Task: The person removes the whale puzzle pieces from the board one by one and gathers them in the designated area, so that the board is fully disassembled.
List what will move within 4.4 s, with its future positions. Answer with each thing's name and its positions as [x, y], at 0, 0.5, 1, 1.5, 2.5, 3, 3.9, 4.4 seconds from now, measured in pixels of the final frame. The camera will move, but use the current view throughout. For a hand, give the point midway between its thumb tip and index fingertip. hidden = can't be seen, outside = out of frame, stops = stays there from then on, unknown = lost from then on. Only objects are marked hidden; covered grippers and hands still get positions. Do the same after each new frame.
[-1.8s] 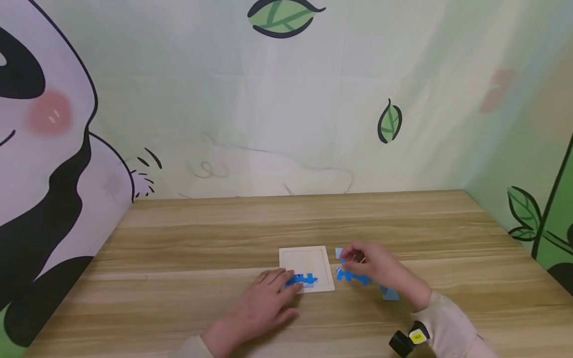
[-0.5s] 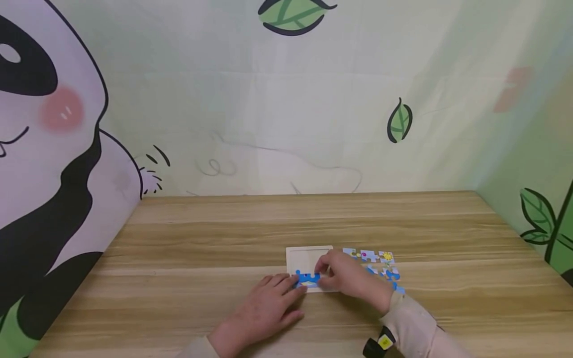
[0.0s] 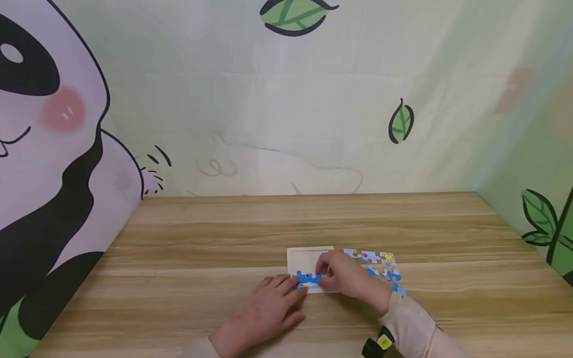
blue puzzle edge piece: [313, 280] [314, 281] [317, 276] [329, 271] [360, 280] [373, 289] [376, 295] [376, 294]
right hand: [312, 269] [312, 267] [313, 262] [325, 257] [352, 264] [364, 273] [367, 278] [366, 279]

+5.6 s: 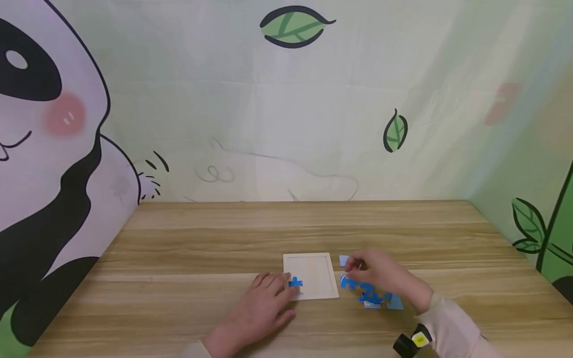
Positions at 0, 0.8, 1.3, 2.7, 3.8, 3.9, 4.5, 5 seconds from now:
blue puzzle corner piece: [296, 285] [296, 285] [296, 285] [295, 284] [304, 276] [306, 275] [324, 278] [339, 288]
right hand: [339, 267] [312, 266] [298, 269] [294, 270] [302, 262] [305, 261] [321, 263] [333, 271]

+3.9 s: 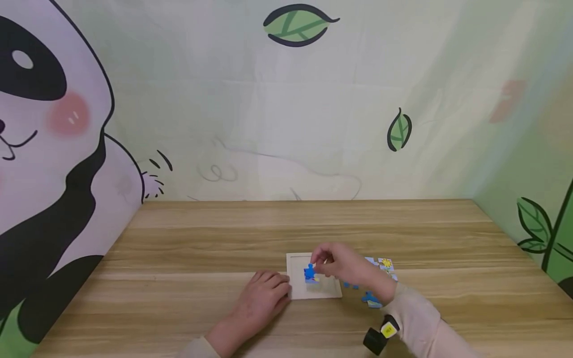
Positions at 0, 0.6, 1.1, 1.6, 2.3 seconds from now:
blue puzzle corner piece: [310, 274] [328, 278] [342, 287] [353, 297] [353, 299]
right hand: [308, 260] [324, 262] [336, 271] [344, 278] [345, 281]

